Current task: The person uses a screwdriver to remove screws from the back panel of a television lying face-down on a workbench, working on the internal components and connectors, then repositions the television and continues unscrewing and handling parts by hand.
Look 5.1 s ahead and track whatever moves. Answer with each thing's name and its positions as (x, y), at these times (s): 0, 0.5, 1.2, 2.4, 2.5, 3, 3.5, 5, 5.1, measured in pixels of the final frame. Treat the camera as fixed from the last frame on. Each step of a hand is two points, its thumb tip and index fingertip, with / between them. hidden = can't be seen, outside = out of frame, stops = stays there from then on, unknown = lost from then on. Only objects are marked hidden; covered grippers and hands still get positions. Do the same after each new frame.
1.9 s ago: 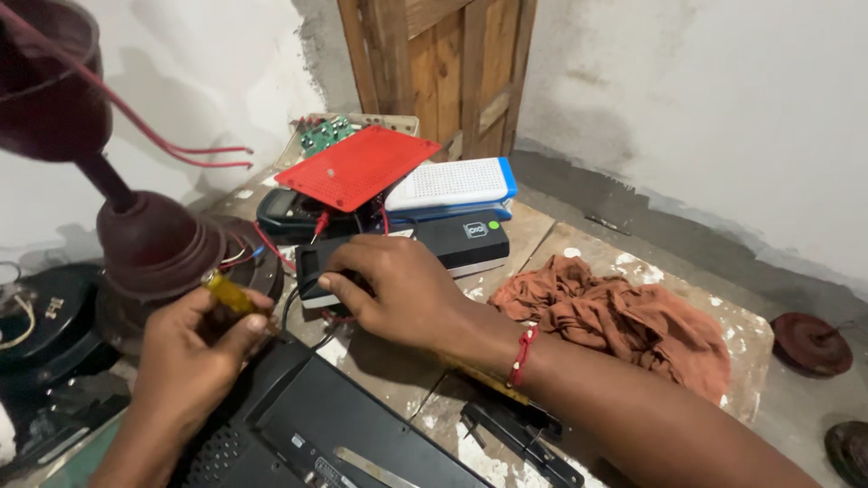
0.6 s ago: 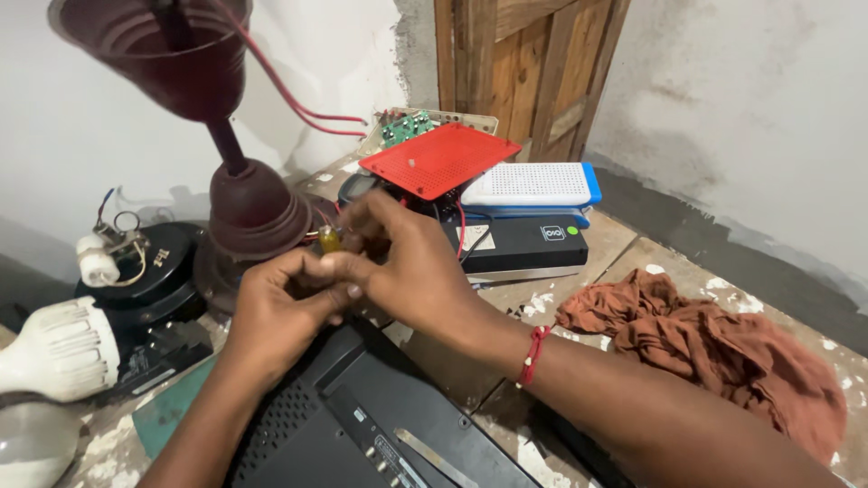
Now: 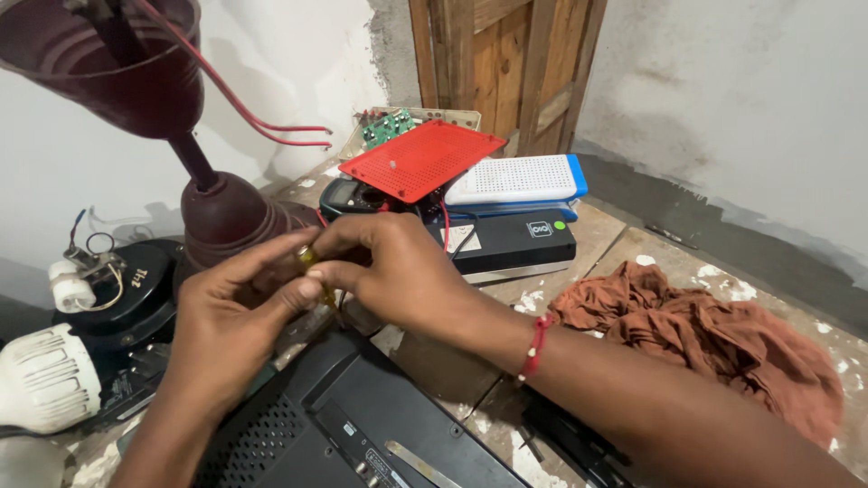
short yellow-handled screwdriver: (316, 275) (314, 292) (312, 292) (302, 291) (297, 288) (296, 298) (306, 282) (291, 287) (290, 288)
left hand: (311, 280)/(309, 232) (298, 275)/(298, 256) (302, 271)/(289, 257) (310, 265)/(289, 270) (305, 261)/(281, 273) (294, 259)/(276, 261) (317, 277)/(334, 257) (271, 272)/(271, 235) (262, 272)/(271, 237)
right hand: (319, 272)/(321, 257) (396, 219)/(401, 212) (400, 222)/(404, 216) (382, 240)/(392, 235) (381, 242)/(388, 240) (368, 260)/(374, 256) (378, 242)/(383, 235) (372, 246)/(377, 242) (369, 248)/(377, 243)

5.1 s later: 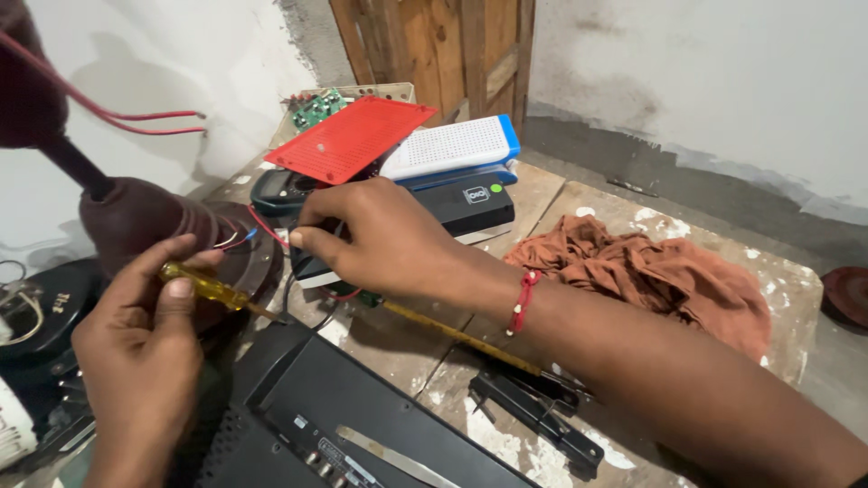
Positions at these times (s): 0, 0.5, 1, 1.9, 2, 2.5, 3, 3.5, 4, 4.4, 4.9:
short yellow-handled screwdriver: (222, 293) (233, 294) (236, 293) (247, 266) (235, 266) (235, 279) (237, 273) (255, 274) (248, 283) (236, 281) (235, 292)
left hand: (186, 280)/(191, 242) (210, 278)/(215, 258) (232, 269)/(228, 258) (273, 251)/(232, 264) (264, 250)/(220, 266) (252, 247)/(203, 269) (265, 260)/(218, 271) (259, 265)/(260, 237) (263, 267)/(227, 272) (255, 267)/(230, 233) (225, 274)/(212, 257)
right hand: (295, 239)/(306, 233) (301, 247)/(312, 240) (306, 252)/(320, 245) (297, 250)/(312, 242) (299, 249)/(311, 241) (290, 262)/(262, 222) (298, 275)/(210, 226) (307, 253)/(210, 227) (323, 187)/(318, 145) stops

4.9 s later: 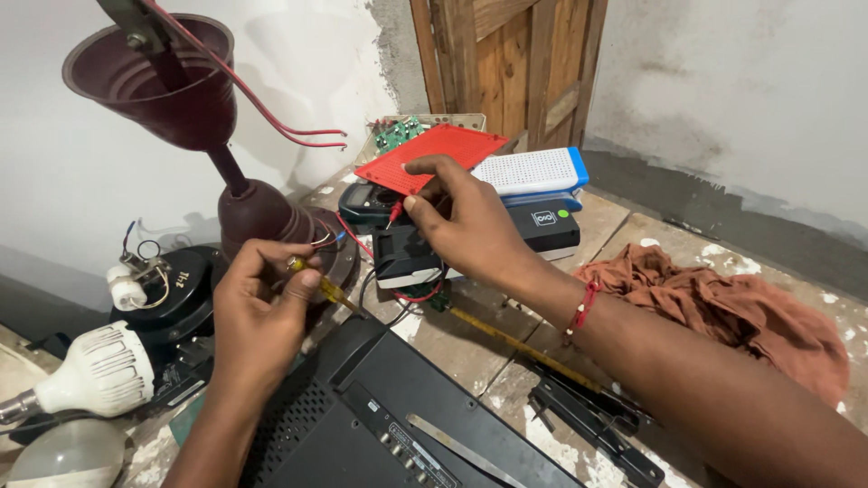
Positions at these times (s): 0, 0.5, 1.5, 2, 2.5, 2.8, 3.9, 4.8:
short yellow-handled screwdriver: (327, 287) (324, 283) (329, 280) (329, 282) (468, 322) (468, 322) (438, 339) (351, 269)
left hand: (316, 272)/(308, 256) (318, 267)/(307, 223) (314, 262)/(312, 227) (331, 264)/(311, 229) (340, 279)/(338, 243) (345, 285)/(350, 264) (323, 279)/(326, 266) (348, 289)/(344, 276)
right hand: (411, 204)/(411, 170) (406, 208)/(410, 177) (398, 215)/(401, 184) (401, 216)/(403, 187) (395, 222)/(397, 197) (429, 302)/(436, 287) (455, 353)/(468, 336) (370, 240)/(357, 247)

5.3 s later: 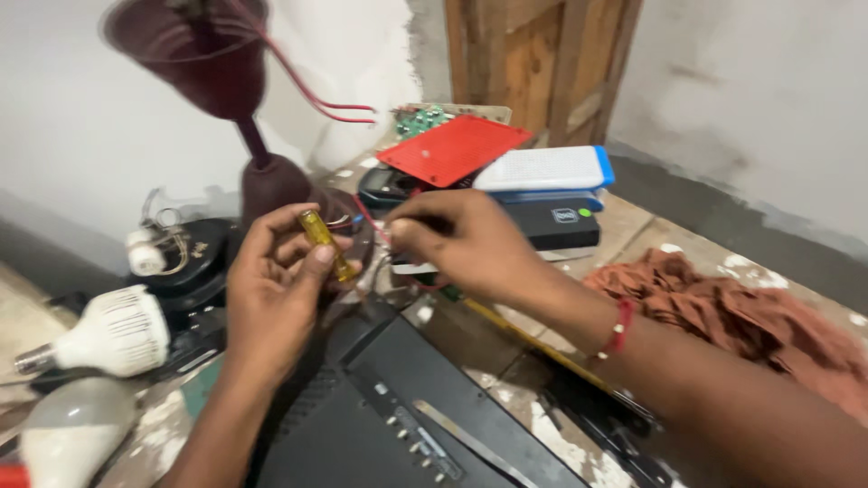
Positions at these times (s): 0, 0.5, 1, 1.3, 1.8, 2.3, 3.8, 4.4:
left hand: (329, 247)/(317, 210) (336, 253)/(322, 220) (336, 254)/(323, 220) (339, 257)/(326, 223) (353, 260)/(332, 231) (348, 255)/(334, 211) (324, 244)/(323, 211) (333, 246)/(325, 203)
right hand: (401, 231)/(394, 234) (418, 219)/(416, 221) (413, 219)/(412, 221) (412, 219)/(411, 221) (412, 219)/(410, 223) (410, 218)/(410, 224) (406, 218)/(410, 229) (405, 223)/(411, 232)

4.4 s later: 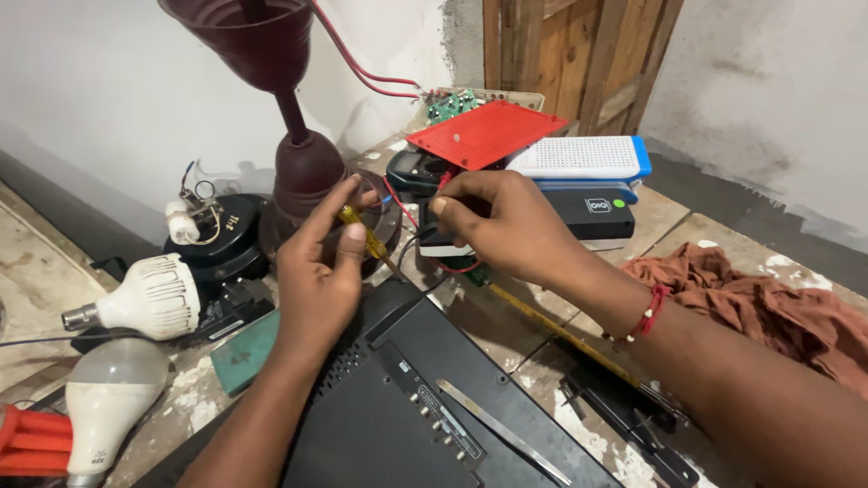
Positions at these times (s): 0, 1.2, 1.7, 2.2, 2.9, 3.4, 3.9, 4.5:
short yellow-handled screwdriver: (373, 244) (372, 238) (372, 242) (369, 244) (331, 235) (351, 238) (367, 253) (366, 251)
left hand: (363, 225)/(357, 182) (383, 231)/(367, 190) (375, 219)/(358, 209) (367, 219)/(343, 219) (305, 204)/(294, 219) (332, 211)/(322, 221) (361, 231)/(344, 222) (360, 233)/(344, 223)
right hand: (436, 205)/(440, 215) (437, 210)/(438, 218) (431, 245)/(430, 244) (419, 281)/(411, 271) (412, 279)/(422, 276) (432, 257)/(427, 241) (440, 242)/(438, 233) (438, 243)/(439, 234)

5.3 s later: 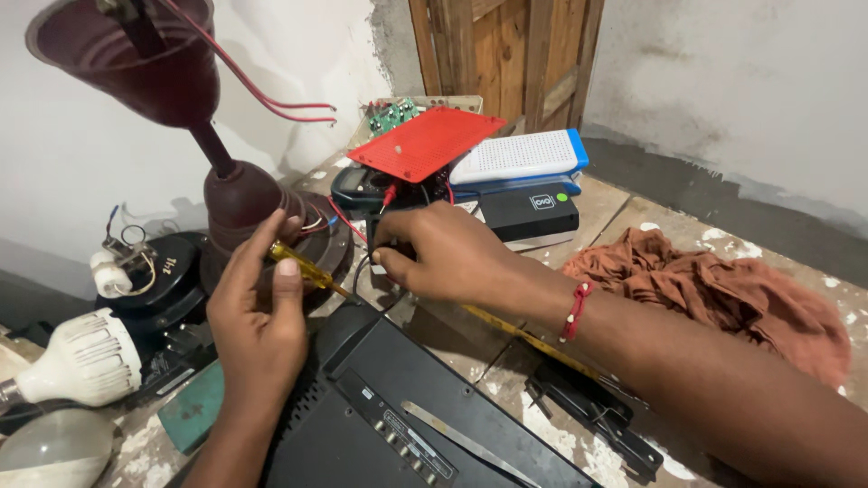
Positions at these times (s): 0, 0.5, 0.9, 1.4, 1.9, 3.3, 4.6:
short yellow-handled screwdriver: (313, 274) (314, 275) (315, 274) (313, 274) (312, 273) (268, 266) (286, 265)
left hand: (293, 257)/(281, 214) (311, 256)/(285, 224) (304, 260)/(281, 218) (309, 253)/(284, 225) (302, 252)/(271, 203) (248, 240)/(232, 236) (266, 238)/(254, 235)
right hand: (381, 257)/(383, 253) (378, 257)/(379, 249) (382, 258)/(384, 250) (378, 261)/(380, 252) (378, 262)/(382, 254) (375, 295)/(377, 292) (399, 292)/(407, 284)

